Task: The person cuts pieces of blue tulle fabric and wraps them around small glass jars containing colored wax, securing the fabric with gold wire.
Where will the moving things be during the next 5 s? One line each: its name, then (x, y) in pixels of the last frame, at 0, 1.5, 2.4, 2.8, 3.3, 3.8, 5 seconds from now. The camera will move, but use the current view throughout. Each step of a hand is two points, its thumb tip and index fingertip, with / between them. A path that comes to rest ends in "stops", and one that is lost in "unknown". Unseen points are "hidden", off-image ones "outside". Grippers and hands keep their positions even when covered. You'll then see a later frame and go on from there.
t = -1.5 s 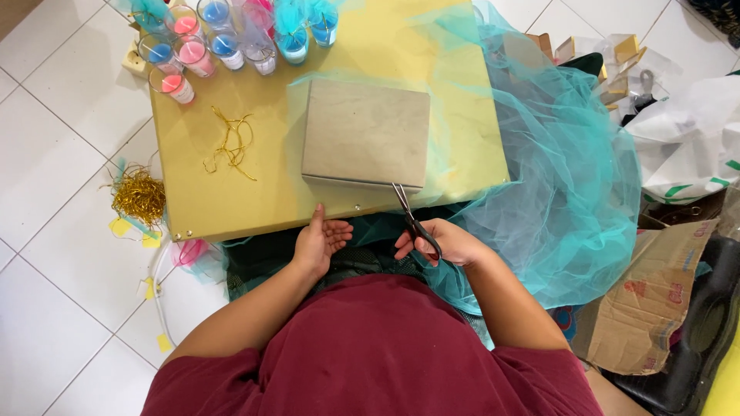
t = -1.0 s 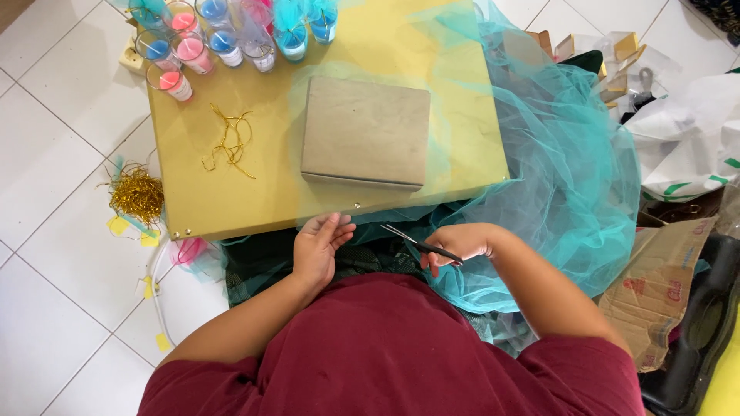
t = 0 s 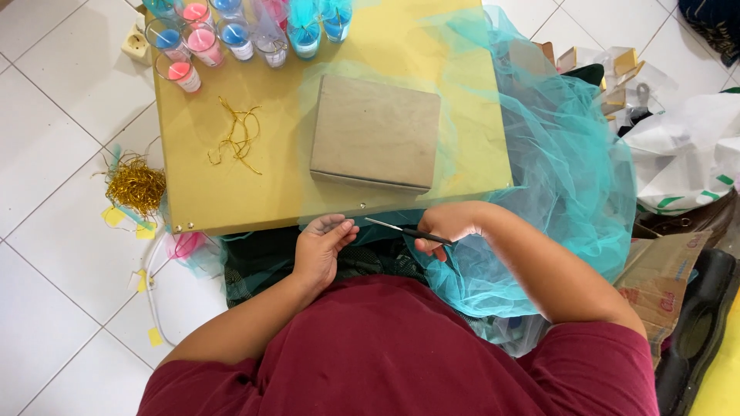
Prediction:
black and red scissors: (412, 232) (369, 225) (360, 222) (355, 221) (348, 219) (344, 219) (475, 154)
cut piece of blue tulle: (375, 150) (372, 147) (372, 144) (372, 144) (370, 142) (371, 140) (380, 131)
left hand: (348, 223)/(342, 219) (353, 230)/(341, 222) (322, 219)/(322, 221) (315, 216)/(319, 218) (320, 217)/(322, 219) (326, 219)/(326, 222) (375, 164)/(373, 141)
right hand: (407, 249)/(433, 254) (370, 242)/(397, 245) (359, 241)/(387, 243) (353, 240)/(382, 242) (347, 238)/(376, 239) (346, 236)/(372, 237) (433, 164)/(461, 149)

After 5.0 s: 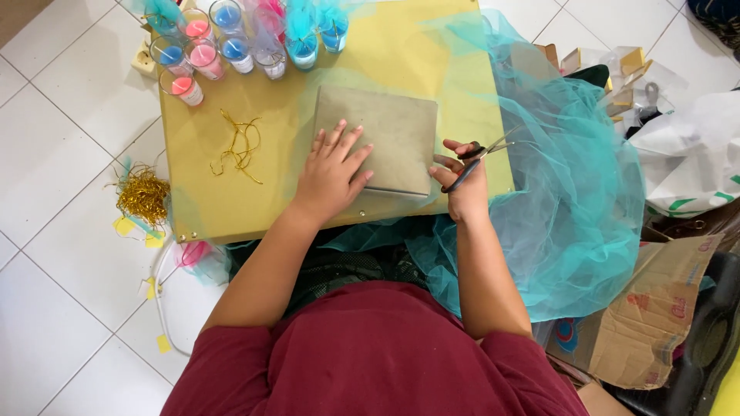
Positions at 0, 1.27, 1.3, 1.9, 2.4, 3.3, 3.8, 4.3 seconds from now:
black and red scissors: (474, 159) (514, 207) (507, 209) (454, 195) (476, 139) (479, 108) (421, 176) (476, 99)
brown cardboard box: (377, 141) (375, 132) (375, 132) (375, 132) (375, 132) (432, 47) (427, 36) (427, 36)
cut piece of blue tulle: (377, 139) (373, 133) (373, 133) (373, 133) (373, 133) (419, 94) (371, 152) (352, 149)
small blue tulle scrap: hidden (436, 215) (427, 215) (269, 266) hidden hidden hidden hidden
left hand: (373, 172)/(371, 148) (400, 205)/(392, 144) (406, 226)/(405, 151) (277, 276)/(276, 241) (351, 184)/(318, 126) (372, 122)/(369, 71) (331, 221)/(310, 166) (307, 158)/(308, 134)
right hand: (432, 170)/(459, 154) (453, 211)/(480, 211) (444, 215)/(470, 213) (418, 223)/(436, 189) (477, 145)/(467, 145) (469, 111)/(487, 96) (429, 184)/(432, 169) (466, 101)/(475, 95)

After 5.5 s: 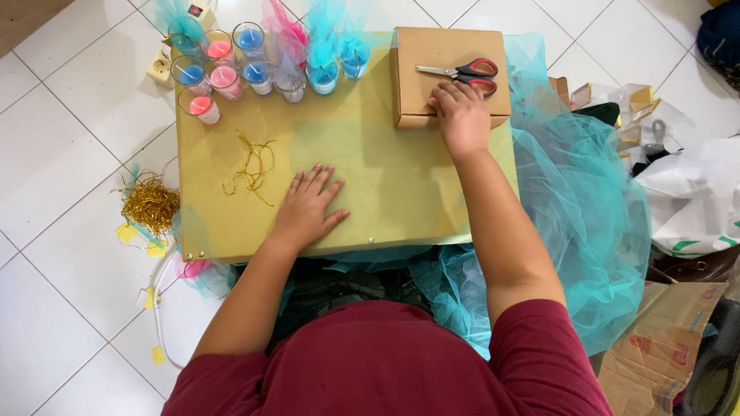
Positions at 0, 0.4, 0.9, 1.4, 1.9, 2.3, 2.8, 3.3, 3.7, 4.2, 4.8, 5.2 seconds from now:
glass jar with blue wax: (258, 77) (258, 77) (258, 77) (258, 77) (258, 77) (260, 73) (294, 141) (373, 169) (368, 171) stops
left hand: (349, 213)/(342, 184) (333, 192)/(335, 174) (351, 192)/(346, 163) (336, 180)/(323, 149) (268, 105)/(243, 74) (271, 85)/(245, 47) (313, 152)/(269, 108) (363, 208)/(349, 174) (363, 210)/(349, 175) (348, 207)/(338, 181) (314, 250)/(314, 240) (319, 235)/(317, 231)
right hand: (428, 96)/(435, 89) (430, 124)/(430, 104) (387, 186)/(406, 158) (411, 171)/(432, 144) (274, 142)/(273, 108) (264, 126)/(277, 83) (292, 163)/(308, 123) (357, 184)/(378, 151) (352, 187)/(374, 155) (347, 201)/(384, 144) (417, 129)/(431, 121) (421, 127)/(429, 122)

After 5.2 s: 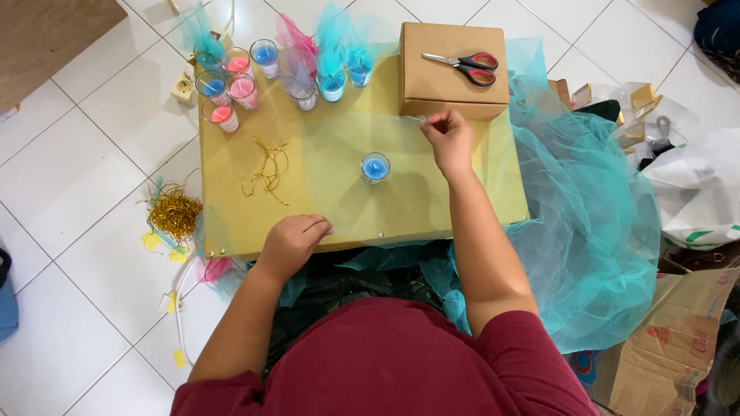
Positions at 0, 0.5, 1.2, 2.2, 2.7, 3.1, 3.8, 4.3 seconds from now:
cut piece of blue tulle: (373, 179) (381, 176) (383, 177) (372, 169) (377, 170) (376, 170) (373, 169) (401, 178)
left hand: (330, 229)/(328, 226) (375, 164)/(371, 166) (379, 152)/(377, 150) (327, 127)/(324, 121) (369, 152)/(372, 135) (325, 145)/(327, 129) (394, 174)/(396, 149) (384, 159)/(391, 163)
right hand: (423, 126)/(431, 122) (391, 147)/(401, 127) (378, 167)/(390, 133) (383, 159)/(394, 136) (377, 157)/(383, 134) (381, 155)/(381, 154) (379, 162)/(379, 162) (437, 206)/(446, 184)

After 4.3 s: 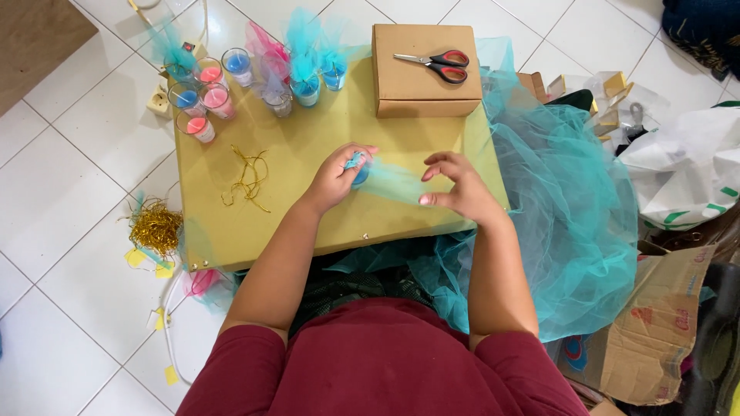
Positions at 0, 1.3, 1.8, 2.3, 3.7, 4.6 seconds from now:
cut piece of blue tulle: (382, 177) (385, 181) (385, 182) (366, 183) (377, 180) (378, 176)
right hand: (419, 202)/(426, 179) (416, 218)/(407, 222) (413, 191)/(413, 189) (367, 160)/(371, 155) (391, 174)/(380, 149) (375, 153)/(381, 131)

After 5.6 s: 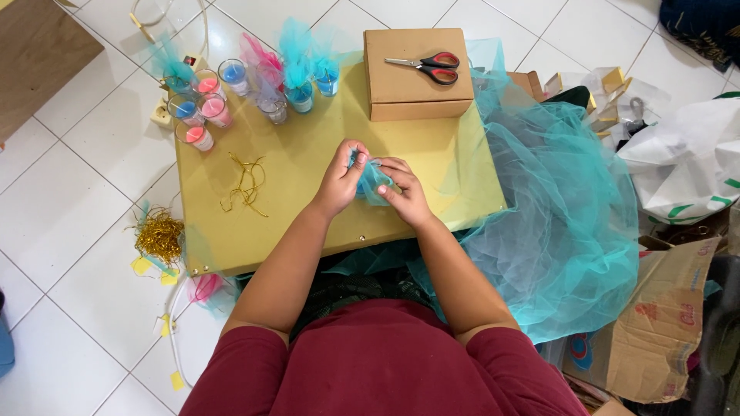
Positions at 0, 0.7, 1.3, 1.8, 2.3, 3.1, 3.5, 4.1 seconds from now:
glass jar with blue wax: (367, 185) (371, 184) (373, 190) (365, 187) (358, 192) (362, 205) (361, 204) (367, 201)
left hand: (362, 155)/(365, 156) (362, 148)/(371, 147) (373, 151)/(381, 154) (346, 206)/(338, 159) (376, 208)/(367, 160) (370, 203)/(363, 191) (352, 186)/(354, 187) (360, 192)/(355, 179)
right hand: (377, 188)/(372, 170) (390, 219)/(397, 157) (347, 207)/(358, 168) (351, 188)/(353, 175) (356, 187)/(362, 164) (368, 186)/(365, 175) (371, 189)/(361, 180) (353, 222)/(360, 183)

